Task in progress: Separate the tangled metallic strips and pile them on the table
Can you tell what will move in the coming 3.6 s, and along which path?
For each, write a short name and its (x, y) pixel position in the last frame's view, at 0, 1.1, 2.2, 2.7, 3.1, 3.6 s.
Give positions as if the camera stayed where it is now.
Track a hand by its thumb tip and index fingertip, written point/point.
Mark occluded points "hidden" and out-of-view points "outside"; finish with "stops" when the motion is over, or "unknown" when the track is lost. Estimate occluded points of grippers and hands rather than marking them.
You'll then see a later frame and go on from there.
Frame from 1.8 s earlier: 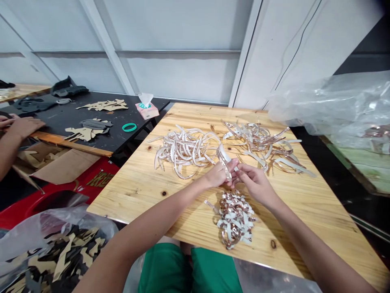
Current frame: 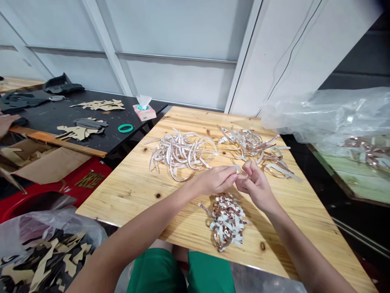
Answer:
rose-gold and white metallic strips: (237, 172) (239, 168) (236, 169) (236, 172) (237, 170) (232, 164)
left hand: (236, 178)/(231, 183) (235, 169)/(235, 178) (230, 161)/(226, 176) (233, 169)/(238, 189) (234, 166)/(237, 183) (226, 161)/(232, 173)
right hand: (237, 179)/(249, 176) (252, 161)/(248, 162) (246, 164)/(252, 175) (243, 167)/(244, 179) (254, 160)/(257, 174) (271, 157)/(269, 168)

